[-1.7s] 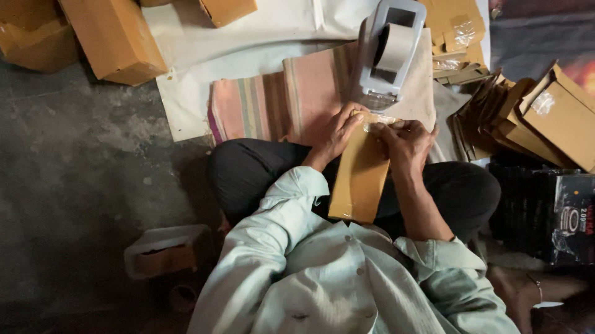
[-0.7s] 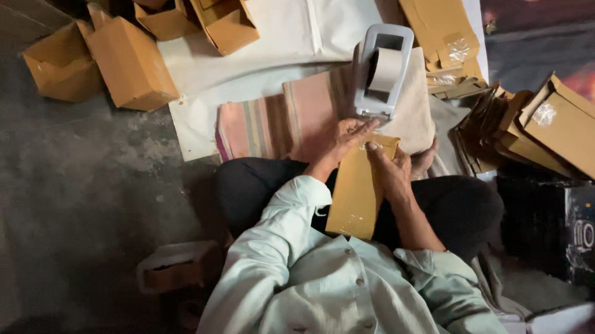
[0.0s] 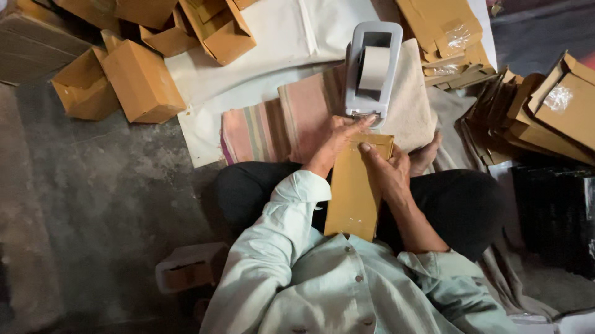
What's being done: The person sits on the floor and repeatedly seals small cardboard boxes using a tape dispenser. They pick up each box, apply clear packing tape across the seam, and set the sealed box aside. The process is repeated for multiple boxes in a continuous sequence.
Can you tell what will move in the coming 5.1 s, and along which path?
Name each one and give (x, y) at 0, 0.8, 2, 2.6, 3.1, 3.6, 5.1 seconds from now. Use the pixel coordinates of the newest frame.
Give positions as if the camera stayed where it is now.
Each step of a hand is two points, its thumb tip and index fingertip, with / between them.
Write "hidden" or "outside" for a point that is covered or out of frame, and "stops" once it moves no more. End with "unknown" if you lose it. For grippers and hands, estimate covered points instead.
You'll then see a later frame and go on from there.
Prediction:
small brown cardboard box: (357, 187) (355, 196) (357, 184) (363, 181) (352, 175) (358, 183) (365, 182)
left hand: (372, 116)/(367, 131) (367, 128)/(363, 130) (307, 156)/(307, 147) (306, 160)/(303, 155) (297, 169)/(298, 164) (305, 170)/(308, 169) (309, 165)/(310, 160)
right hand: (366, 147)/(368, 142) (362, 152)/(363, 149) (405, 155)/(405, 144) (414, 191)/(414, 160) (416, 157)/(405, 135) (427, 166)/(407, 140) (395, 160)/(416, 152)

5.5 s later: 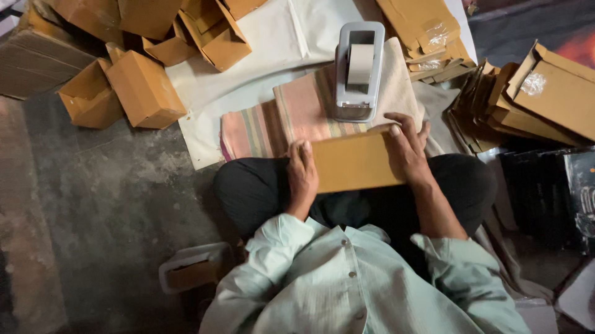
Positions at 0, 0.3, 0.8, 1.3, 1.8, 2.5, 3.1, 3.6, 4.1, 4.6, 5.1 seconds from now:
small brown cardboard box: (356, 161) (353, 146) (351, 144) (352, 149) (525, 42) hidden hidden hidden hidden hidden hidden
small brown cardboard box: (416, 16) (416, 16) (416, 16) (416, 16) (416, 16) (390, 5) (407, 30) (342, 162) (326, 168) (327, 161) (338, 173)
left hand: (307, 142)/(307, 139) (312, 131)/(311, 128) (309, 125)/(308, 126) (314, 131)/(311, 129) (291, 140)/(315, 150) (336, 154)/(332, 159) (334, 146)/(336, 156) (338, 142)/(340, 137) (327, 153)/(310, 124) (322, 146)/(292, 116) (331, 152)/(313, 130)
right hand: (392, 133)/(385, 123) (378, 132)/(377, 121) (379, 129)/(389, 107) (379, 133)/(387, 117) (527, 81)/(531, 77) (412, 56)/(453, 16) (469, 53)/(467, 60) (386, 212)/(392, 204) (351, 150)/(360, 118) (341, 164)/(368, 117) (352, 151)/(360, 129)

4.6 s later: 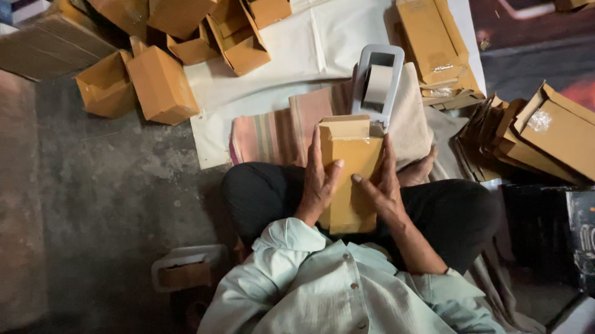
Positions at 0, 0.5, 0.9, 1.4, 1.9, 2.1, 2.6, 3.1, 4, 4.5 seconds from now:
small brown cardboard box: (351, 178) (360, 191) (366, 196) (366, 202) (366, 194) (367, 192) (355, 182) (351, 180) (349, 177) (340, 168)
grey tape dispenser: (376, 89) (376, 89) (376, 89) (376, 89) (376, 89) (376, 89) (376, 89) (394, 97) stops
left hand: (341, 160)/(314, 129) (348, 167)/(332, 144) (344, 157)/(345, 152) (354, 161)/(352, 151) (362, 153)/(356, 146) (366, 154)/(362, 141) (368, 149)/(366, 143) (371, 142)/(367, 142) (364, 138)/(365, 137) (370, 143)/(364, 138)
right hand: (355, 180)/(386, 138) (365, 168)/(376, 148) (383, 158)/(384, 149) (380, 158)/(377, 155) (400, 138)/(405, 129) (389, 117)/(387, 123) (383, 113)/(389, 115) (392, 137)/(391, 133) (379, 144)/(388, 148) (376, 144)/(388, 154)

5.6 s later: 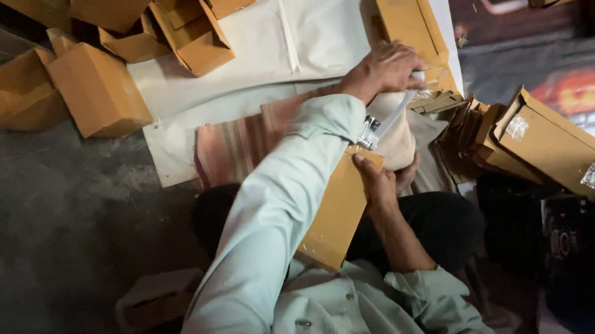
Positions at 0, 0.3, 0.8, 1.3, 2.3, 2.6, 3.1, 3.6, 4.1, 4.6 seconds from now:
small brown cardboard box: (338, 210) (339, 211) (353, 217) (348, 207) (361, 216) (363, 225) (365, 222) (365, 217) (363, 217) (360, 218)
grey tape dispenser: (388, 107) (375, 107) (344, 107) (346, 101) (348, 96) (346, 103) (343, 102) (350, 100) stops
left hand: (423, 88)/(416, 72) (392, 73)/(394, 64) (339, 60)/(344, 50) (341, 58)/(342, 50) (307, 96)/(303, 100) (336, 66)/(343, 54) (331, 66)/(325, 56) (337, 124)/(325, 141) (355, 165)/(344, 157) (359, 144)/(359, 154)
right hand: (361, 160)/(358, 159) (358, 164)/(353, 163) (357, 163)/(346, 165) (356, 158)/(349, 155) (362, 164)/(354, 165) (359, 180)/(355, 172) (363, 173)/(357, 173) (366, 169)/(360, 169) (368, 158)/(357, 160) (365, 159)/(362, 160)

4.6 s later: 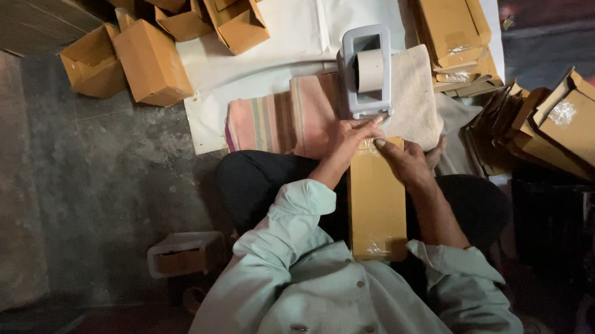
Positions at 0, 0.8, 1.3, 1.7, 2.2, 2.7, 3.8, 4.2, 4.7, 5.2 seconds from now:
small brown cardboard box: (377, 199) (372, 197) (382, 210) (375, 211) (373, 187) hidden hidden hidden hidden hidden
small brown cardboard box: (455, 25) (455, 25) (455, 25) (455, 25) (455, 25) (455, 25) (474, 87) (359, 177) (355, 186) (359, 192)
left hand: (378, 122)/(380, 133) (366, 133)/(369, 134) (392, 160)/(369, 157) (377, 174)/(356, 166) (363, 136)/(355, 116) (368, 175)/(353, 161) (365, 155)/(363, 163) (347, 148)/(348, 139) (348, 164)/(329, 132) (341, 147)/(344, 145)
right hand: (386, 139)/(385, 143) (367, 156)/(374, 140) (379, 184)/(406, 137) (365, 211)/(370, 174) (390, 203)/(388, 192) (494, 74)/(481, 88) (488, 146)/(487, 145) (391, 181)/(395, 164) (363, 164)/(376, 134) (383, 150)/(381, 145)

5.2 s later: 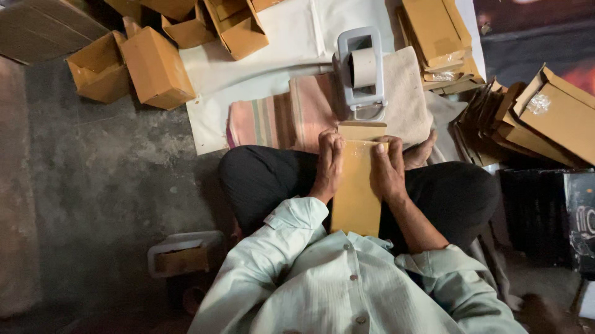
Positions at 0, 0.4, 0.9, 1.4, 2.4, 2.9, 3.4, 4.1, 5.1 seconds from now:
small brown cardboard box: (358, 184) (362, 182) (368, 177) (372, 173) (365, 172) (359, 167) (362, 168) (373, 175) (371, 185)
left hand: (339, 140)/(342, 139) (347, 141)/(349, 129) (360, 139)/(356, 130) (363, 136)/(363, 130) (353, 129)/(359, 124) (359, 128)/(360, 126) (362, 133)/(362, 129) (358, 109)/(372, 121) (369, 127)/(370, 127)
right hand: (378, 144)/(376, 139) (387, 138)/(375, 136) (385, 144)/(383, 147) (385, 96)/(392, 91) (376, 130)/(390, 124) (374, 131)/(393, 130) (372, 136)/(377, 139) (379, 138)/(379, 136) (374, 145)/(371, 144)

